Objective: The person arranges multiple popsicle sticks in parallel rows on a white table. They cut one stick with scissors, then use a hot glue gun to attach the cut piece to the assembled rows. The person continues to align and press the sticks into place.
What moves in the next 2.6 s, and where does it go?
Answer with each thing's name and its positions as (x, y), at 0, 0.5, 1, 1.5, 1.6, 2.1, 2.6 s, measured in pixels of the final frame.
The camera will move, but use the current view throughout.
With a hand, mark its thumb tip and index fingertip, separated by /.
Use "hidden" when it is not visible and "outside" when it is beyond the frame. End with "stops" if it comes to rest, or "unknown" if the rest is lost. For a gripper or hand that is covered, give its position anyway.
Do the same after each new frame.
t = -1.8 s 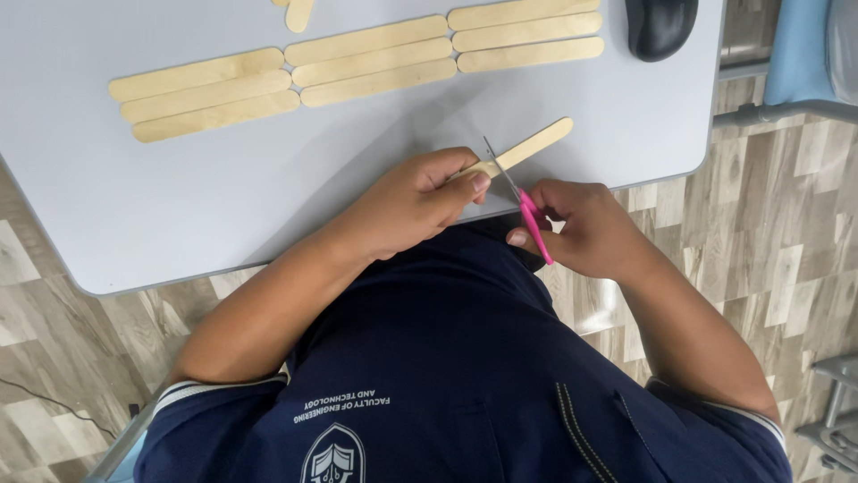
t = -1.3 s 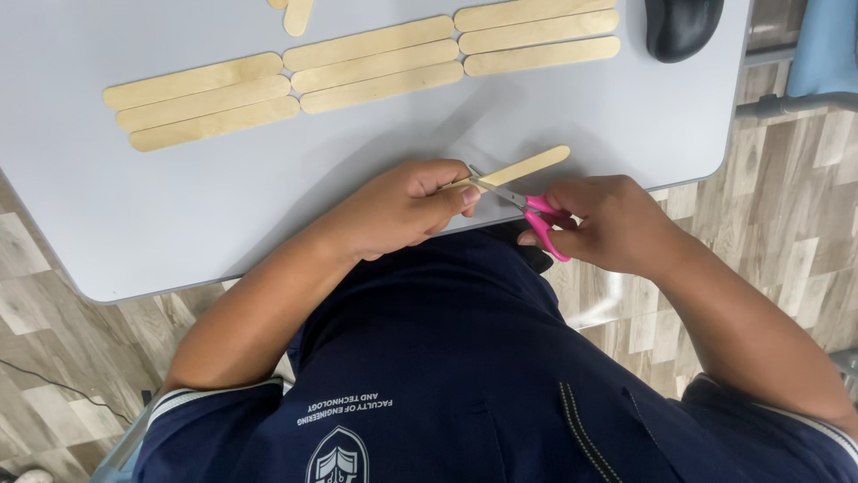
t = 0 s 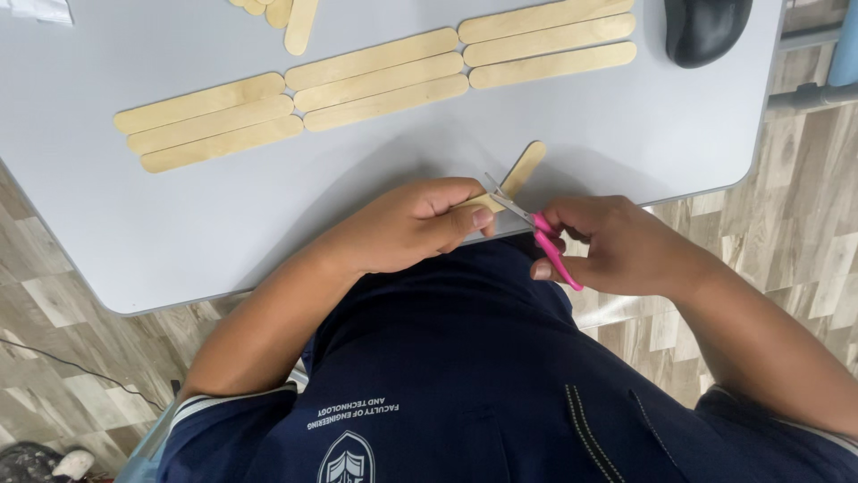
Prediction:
pink-handled scissors: (534, 223) (625, 141) (635, 117) (615, 109) (626, 112) stops
wooden popsicle stick piece with a pointed end: (523, 168) (520, 172) (522, 174) (515, 155) (522, 145) (545, 106) (510, 121)
wooden popsicle stick piece with a slanted end: (477, 204) (458, 151) hidden hidden hidden (441, 153) (441, 153)
left hand: (490, 214)/(489, 235) (460, 168)/(461, 118) (491, 182)/(499, 167) (476, 164)/(483, 150) (478, 155)/(485, 141) (450, 103)/(453, 92) (485, 128)/(488, 111)
right hand: (534, 275)/(544, 244) (605, 198)/(646, 152) (659, 145)/(666, 138) (640, 121)/(651, 105) (568, 138)/(588, 110) (560, 101)/(558, 95) (519, 111)/(520, 96)

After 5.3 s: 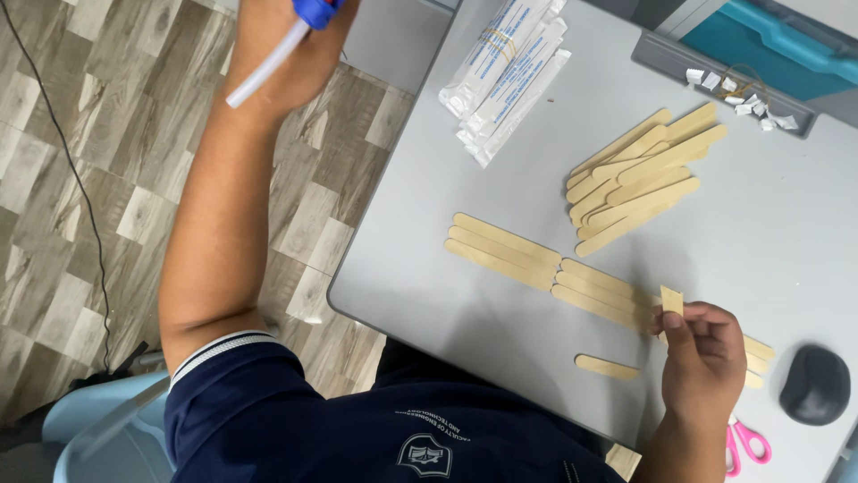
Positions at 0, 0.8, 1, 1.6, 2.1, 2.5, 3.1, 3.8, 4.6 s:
wooden popsicle stick piece with a pointed end: (672, 311) (566, 265) (581, 238) (574, 254) (561, 251) (561, 251) (569, 250) (564, 244) (566, 235)
blue hot glue gun: hidden (443, 229) (443, 247) (471, 269) (477, 266) (475, 262) (475, 257) (489, 269) (489, 268)
right hand: (671, 318)/(681, 315) (575, 280)/(584, 264) (587, 251)/(594, 236) (593, 268)/(602, 253) (593, 272)/(588, 255) (593, 274)/(586, 255) (601, 273)/(597, 256) (597, 261)/(593, 257) (590, 266)/(588, 261)

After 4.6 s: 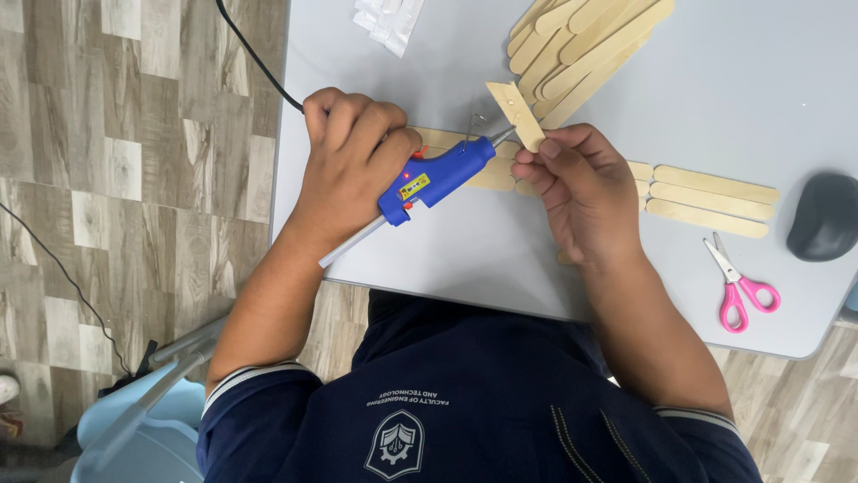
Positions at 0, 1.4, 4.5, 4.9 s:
wooden popsicle stick piece with a pointed end: (517, 115) (534, 116) (571, 134) (463, 157)
right hand: (552, 145)/(549, 140) (534, 161)/(536, 130) (571, 177)/(580, 148) (488, 191)/(481, 174)

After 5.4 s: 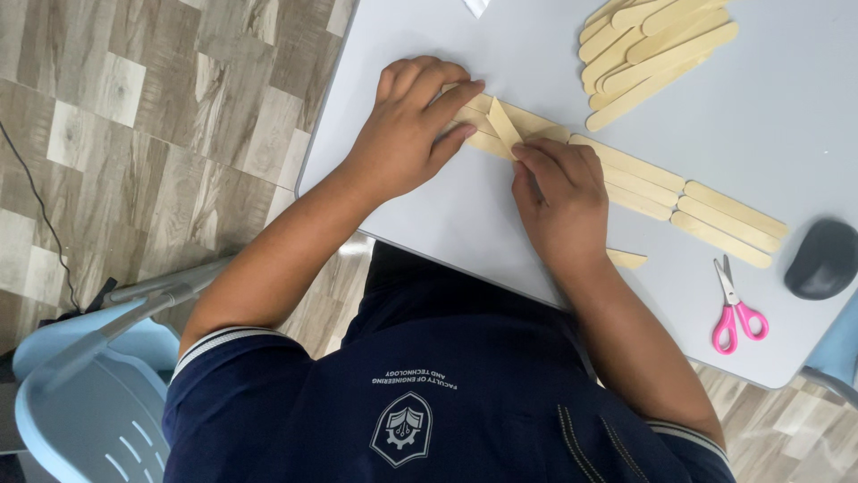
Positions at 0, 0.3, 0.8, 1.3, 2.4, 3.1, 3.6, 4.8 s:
wooden popsicle stick piece with a pointed end: (505, 129) (502, 129) (525, 119) (594, 94) (505, 131) (500, 128) (497, 125) (500, 132)
left hand: (474, 131)/(481, 87) (472, 134)/(485, 96) (437, 100)/(445, 69) (427, 95)/(436, 84) (463, 134)/(471, 103) (465, 139)/(473, 114) (466, 140)/(472, 114) (478, 148)/(492, 113)
right hand: (521, 166)/(519, 150) (516, 166)/(516, 151) (541, 159)/(544, 141) (594, 140)/(602, 125) (518, 169)/(518, 152) (511, 168)/(512, 151) (503, 167)/(507, 141) (580, 172)/(592, 150)

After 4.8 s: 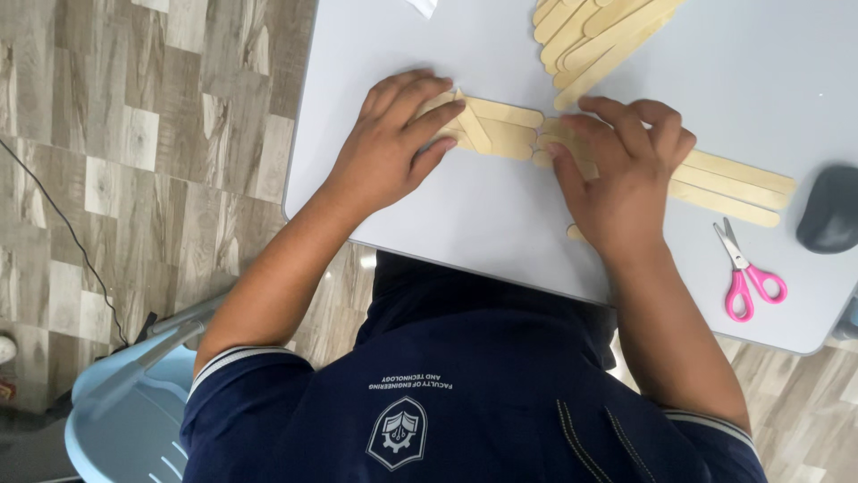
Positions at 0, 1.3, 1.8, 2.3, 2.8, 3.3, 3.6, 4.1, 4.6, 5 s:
left hand: (454, 144)/(462, 108) (466, 150)/(472, 136) stops
right hand: (560, 153)/(567, 129) (556, 160)/(561, 139) (556, 160)/(562, 142) (553, 161)/(557, 144) (555, 162)/(557, 145) (554, 162)/(554, 145) (553, 161)/(552, 147) stops

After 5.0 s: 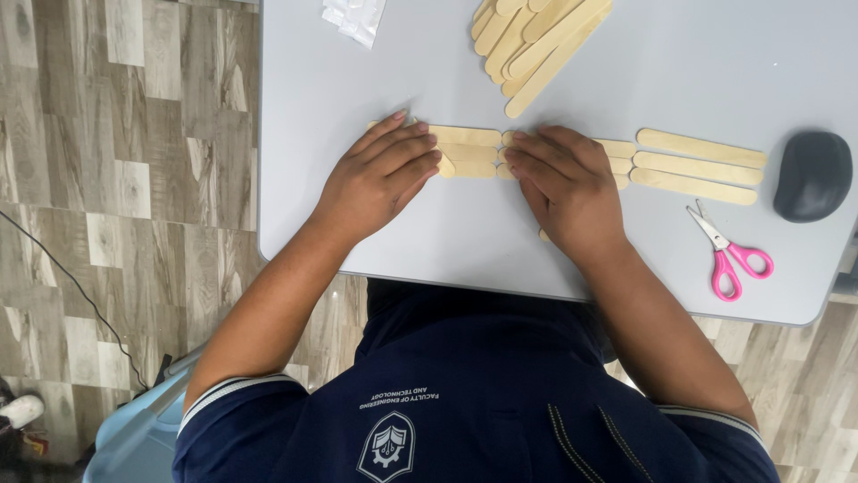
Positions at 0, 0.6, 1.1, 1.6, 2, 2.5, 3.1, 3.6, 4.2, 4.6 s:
wooden popsicle stick piece with a pointed end: (441, 158) (441, 158) (441, 158) (441, 158) (441, 158) (421, 140) (423, 151) stops
left hand: (434, 169)/(437, 157) (423, 157)/(424, 148) (421, 152)/(422, 143) (382, 128)/(382, 127) (384, 141)/(373, 119) (415, 156)/(404, 133) (412, 153)/(411, 135) (407, 159)/(409, 138) (402, 158)/(407, 138) (401, 163)/(408, 149)
right hand: (515, 167)/(509, 156) (561, 152)/(561, 139) (549, 161)/(554, 161) (598, 137)/(601, 145) (527, 163)/(530, 144) (441, 154)/(451, 143) (453, 189)/(461, 142) (461, 190)/(467, 139) (473, 182)/(477, 138) (475, 181)/(472, 170)

